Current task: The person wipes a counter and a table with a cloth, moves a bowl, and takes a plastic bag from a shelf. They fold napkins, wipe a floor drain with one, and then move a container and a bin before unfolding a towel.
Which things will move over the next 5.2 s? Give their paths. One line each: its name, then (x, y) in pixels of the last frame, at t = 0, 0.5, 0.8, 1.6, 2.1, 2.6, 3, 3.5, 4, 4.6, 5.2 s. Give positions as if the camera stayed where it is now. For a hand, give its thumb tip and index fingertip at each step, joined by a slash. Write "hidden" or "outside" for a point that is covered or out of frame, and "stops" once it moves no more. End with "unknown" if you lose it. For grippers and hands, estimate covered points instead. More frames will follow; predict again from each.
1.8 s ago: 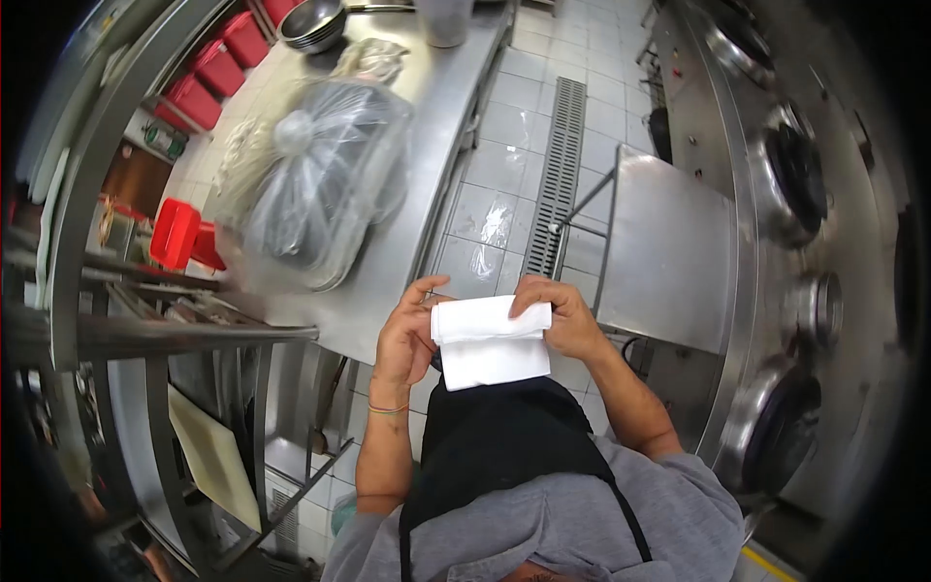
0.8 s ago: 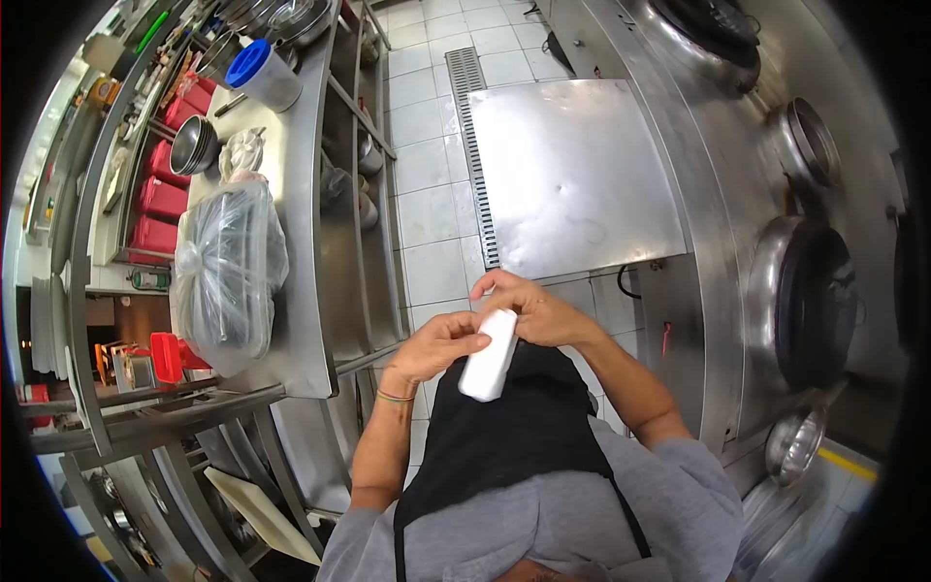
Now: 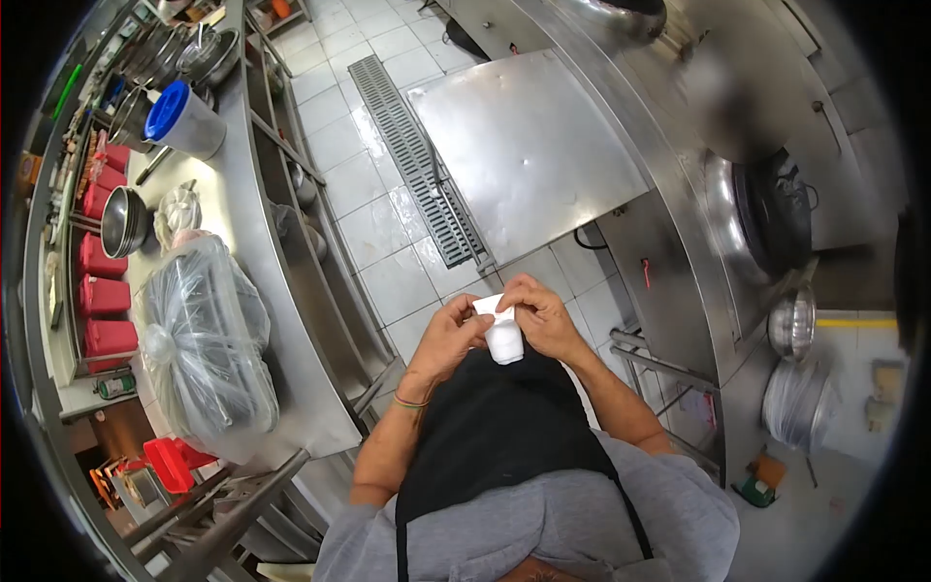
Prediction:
folded white paper napkin: (500, 329) (507, 331) (544, 326) (515, 321) (498, 294) (490, 273) (488, 268) (490, 271) hidden hidden hidden
left hand: (488, 315)/(489, 304) (491, 330)/(500, 328) (524, 327)/(527, 339) (489, 308)/(484, 302) (506, 256)/(495, 262) (502, 242)/(491, 248) (501, 243)/(493, 250) (499, 252)/(499, 257) (482, 300)/(470, 278) (446, 385)/(437, 378) (327, 320)/(324, 307)
right hand: (512, 305)/(502, 308) (509, 335)/(508, 324) (541, 336)/(535, 326) (510, 323)/(509, 327) (495, 295)/(496, 296) (484, 277)/(488, 277) (483, 270)/(485, 270) (509, 303)/(508, 304) (572, 375)/(569, 377) (566, 262)/(564, 258) (516, 209)/(533, 194)

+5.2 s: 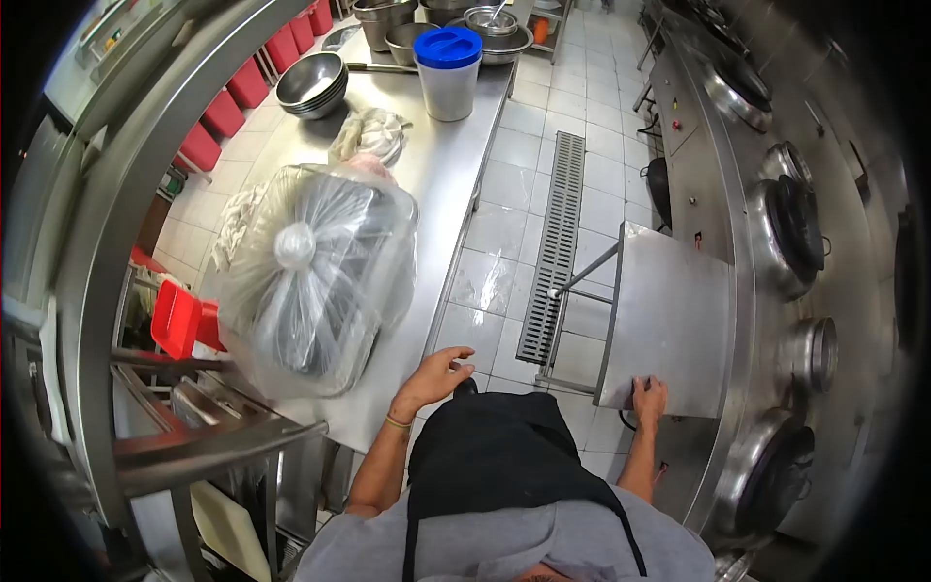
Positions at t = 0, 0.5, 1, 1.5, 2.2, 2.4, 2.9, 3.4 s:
plastic container with blue lid: (448, 73) (448, 73) (448, 73) (448, 73) (495, 4) outside outside outside
left hand: (472, 368)/(471, 351) (527, 265)/(526, 255) (475, 136)/(471, 134) (470, 71)/(440, 48) outside outside outside unknown
right hand: (638, 381)/(652, 377) (646, 366)/(654, 365) (572, 139)/(571, 131) (518, 69)/(512, 67) (539, 54)/(526, 57) (553, 29)/(538, 29) outside outside

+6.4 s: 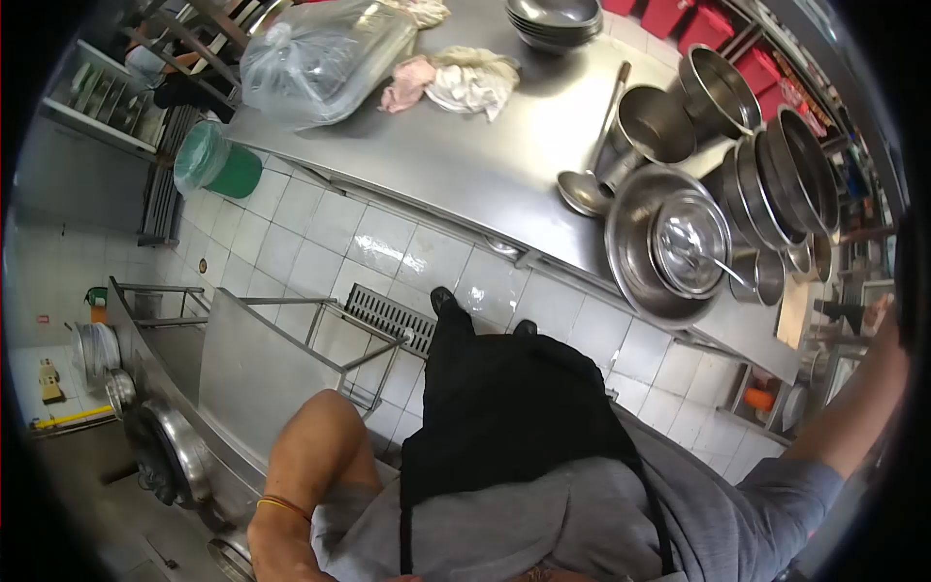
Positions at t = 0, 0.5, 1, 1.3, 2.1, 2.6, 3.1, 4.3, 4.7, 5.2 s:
white towel: (471, 89) (471, 89) (425, 47) (404, 42) (308, 21) (392, 113) outside hidden hidden hidden
off-white terry towel: (477, 60) (477, 60) (477, 60) (477, 60) (477, 60) (477, 60) (477, 60) (459, 79) (394, 60) (297, 153)
left hand: outside (179, 409)/(181, 391) (232, 249)/(243, 238) (306, 142)/(311, 127) outside (340, 141)/(348, 117) (241, 250)/(237, 231) (455, 125)/(419, 69) (435, 91)/(352, 68) (244, 196)/(238, 208)

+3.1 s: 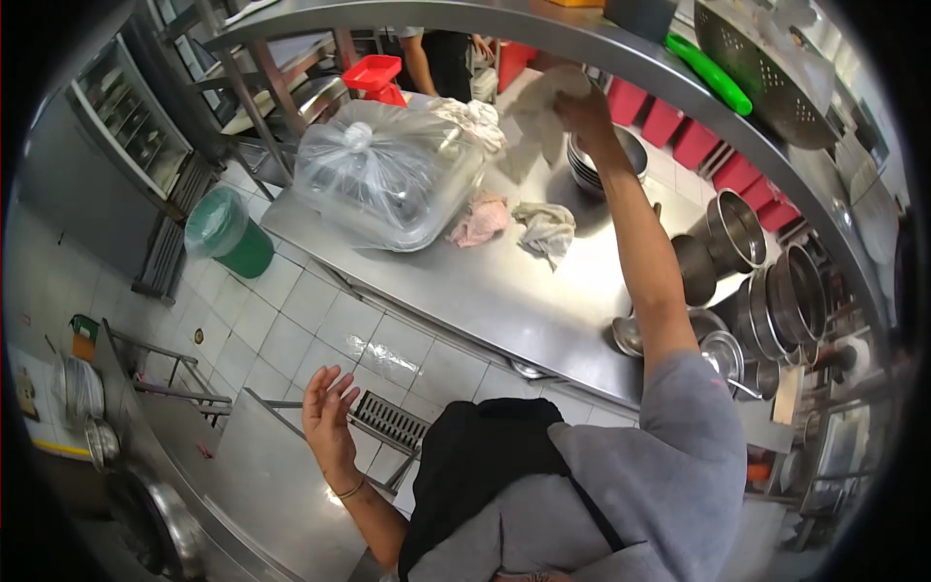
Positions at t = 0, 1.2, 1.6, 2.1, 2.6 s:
off-white terry towel: (545, 231) (567, 250) (525, 229) (447, 323) (422, 491)
left hand: (337, 391)/(327, 367) (602, 320)/(569, 257) (596, 292)/(546, 264) (446, 385)/(430, 393) (441, 570)/(401, 534)
right hand: (554, 104)/(557, 87) (627, 184)/(598, 156) (596, 215)/(572, 160) (574, 203)/(511, 167) (369, 580)/(327, 579)

